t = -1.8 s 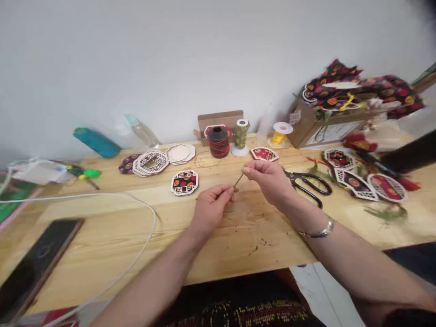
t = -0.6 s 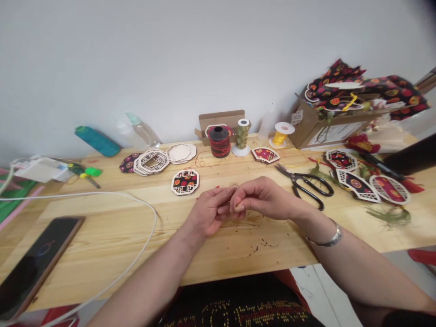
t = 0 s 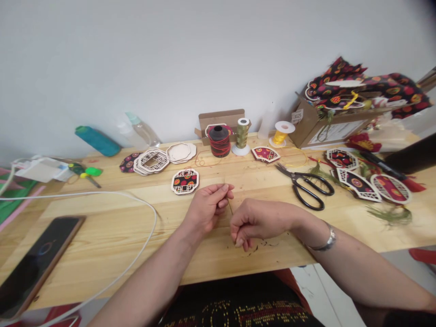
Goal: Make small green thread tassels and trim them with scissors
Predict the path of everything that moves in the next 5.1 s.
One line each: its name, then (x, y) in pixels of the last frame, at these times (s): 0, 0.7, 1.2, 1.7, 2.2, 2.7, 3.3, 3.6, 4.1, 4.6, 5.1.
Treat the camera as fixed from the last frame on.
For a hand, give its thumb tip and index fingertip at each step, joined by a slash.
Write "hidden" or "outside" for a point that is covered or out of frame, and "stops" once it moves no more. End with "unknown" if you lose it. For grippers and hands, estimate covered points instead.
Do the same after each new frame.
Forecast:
green thread bundle: (231, 210) (235, 220) (235, 221) (235, 221) (235, 222) (232, 223) (230, 221) (230, 221) (228, 216) (230, 214) (233, 214)
black scissors: (303, 183) (303, 183) (303, 183) (303, 183) (303, 183) (300, 182) (298, 181) (286, 189) (262, 187) (261, 191) (260, 192)
left hand: (233, 185)/(234, 188) (232, 186)/(234, 190) (233, 192)/(233, 204) (236, 192)/(239, 196) (234, 187)/(236, 192) (231, 184)/(235, 189) (230, 184)/(234, 187) (229, 182)/(233, 186) (225, 179)/(228, 183) (225, 180)/(230, 184) (229, 184)/(233, 186)
right hand: (236, 241)/(239, 249) (242, 232)/(242, 240) (228, 192)/(226, 192) (230, 186)/(232, 191) (231, 184)/(234, 190) (270, 172)/(274, 176) (304, 188)/(308, 184) (279, 198)/(281, 186) (254, 192)/(264, 200) (252, 197)/(274, 203) (251, 201)/(272, 204)

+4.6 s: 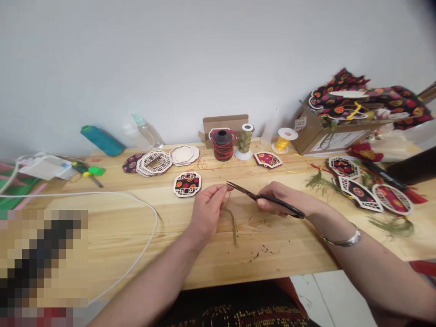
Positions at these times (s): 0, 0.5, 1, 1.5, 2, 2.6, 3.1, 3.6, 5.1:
black scissors: (266, 198) (265, 199) (264, 198) (263, 198) (278, 187) (308, 188) stops
left hand: (229, 185)/(233, 189) (232, 189)/(236, 190) (232, 189)/(236, 190) (231, 188)/(237, 190) (225, 183)/(228, 188) (231, 186)/(235, 192) (235, 189)/(235, 196) (230, 184)/(239, 190) (238, 194)/(241, 194)
right hand: (256, 204)/(277, 209) (254, 208)/(275, 211) (254, 205)/(274, 209) (254, 205)/(275, 208) (272, 189)/(286, 192) (276, 171)/(272, 175) (230, 192)/(228, 187) (236, 184)/(237, 190) (239, 183)/(242, 190)

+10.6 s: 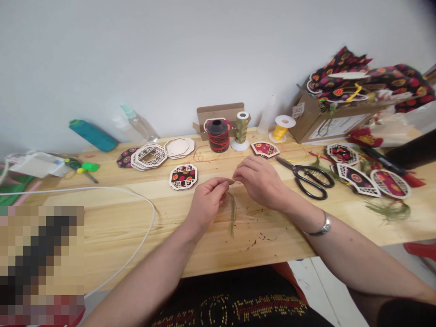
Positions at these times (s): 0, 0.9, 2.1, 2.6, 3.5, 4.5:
green thread bundle: (233, 205) (234, 208) (233, 206) (235, 206) (234, 204) (238, 185)
left hand: (231, 183)/(234, 183) (236, 188)/(237, 194) (229, 180)/(231, 182) (234, 184)/(236, 187) (232, 181)/(234, 182) (241, 189)/(244, 194)
right hand: (239, 174)/(236, 180) (232, 179)/(228, 183) (232, 182)/(229, 174) (231, 180)/(232, 181) (234, 171)/(231, 176) (245, 160)/(249, 166)

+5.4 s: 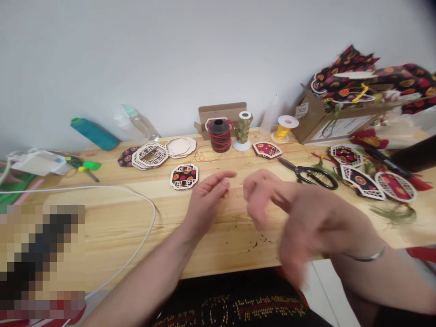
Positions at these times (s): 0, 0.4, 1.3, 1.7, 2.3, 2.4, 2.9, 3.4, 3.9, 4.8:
green thread bundle: (235, 205) (232, 215) (226, 203) (223, 201) stops
left hand: (231, 182)/(234, 177) (239, 188)/(247, 193) (225, 177)/(225, 177) (220, 175)/(220, 176) (216, 173)/(216, 173) (216, 173)/(216, 173) (216, 173)/(217, 173) (221, 175)/(223, 176) (223, 176)/(226, 177) (224, 176)/(228, 177)
right hand: (294, 257)/(296, 270) (240, 187)/(242, 189) (240, 171)/(233, 169) (234, 181)/(234, 182) (233, 153)/(237, 157) (233, 142)/(236, 145) (250, 24)/(262, 29) (357, 7)/outside (232, 176)/(233, 179) (232, 185)/(231, 188)

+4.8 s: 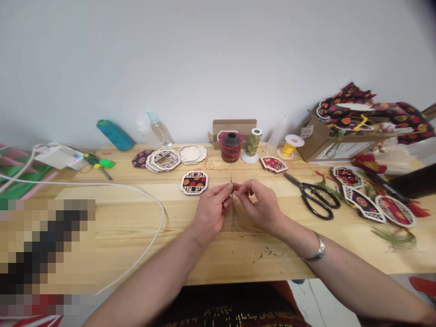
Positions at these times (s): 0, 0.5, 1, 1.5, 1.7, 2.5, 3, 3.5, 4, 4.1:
green thread bundle: (233, 207) (233, 206) (236, 209) (237, 210) (238, 208) (245, 191) (241, 191) (239, 186) (237, 191) (237, 191)
left hand: (237, 185)/(239, 186) (237, 185)/(238, 186) (243, 191)/(246, 191) (246, 194)/(250, 196) (246, 193)/(249, 196) (239, 189)/(241, 178) (245, 195)/(249, 191) (240, 190)/(241, 188) (238, 188)/(239, 186) (237, 187)/(238, 185)
right hand: (242, 194)/(242, 197) (239, 193)/(241, 195) (240, 189)/(237, 185) (241, 190)/(244, 194) (242, 187)/(245, 191) (247, 180)/(250, 184) (241, 189)/(244, 192) (245, 187)/(230, 184) (241, 190)/(239, 195) (241, 189)/(241, 195)

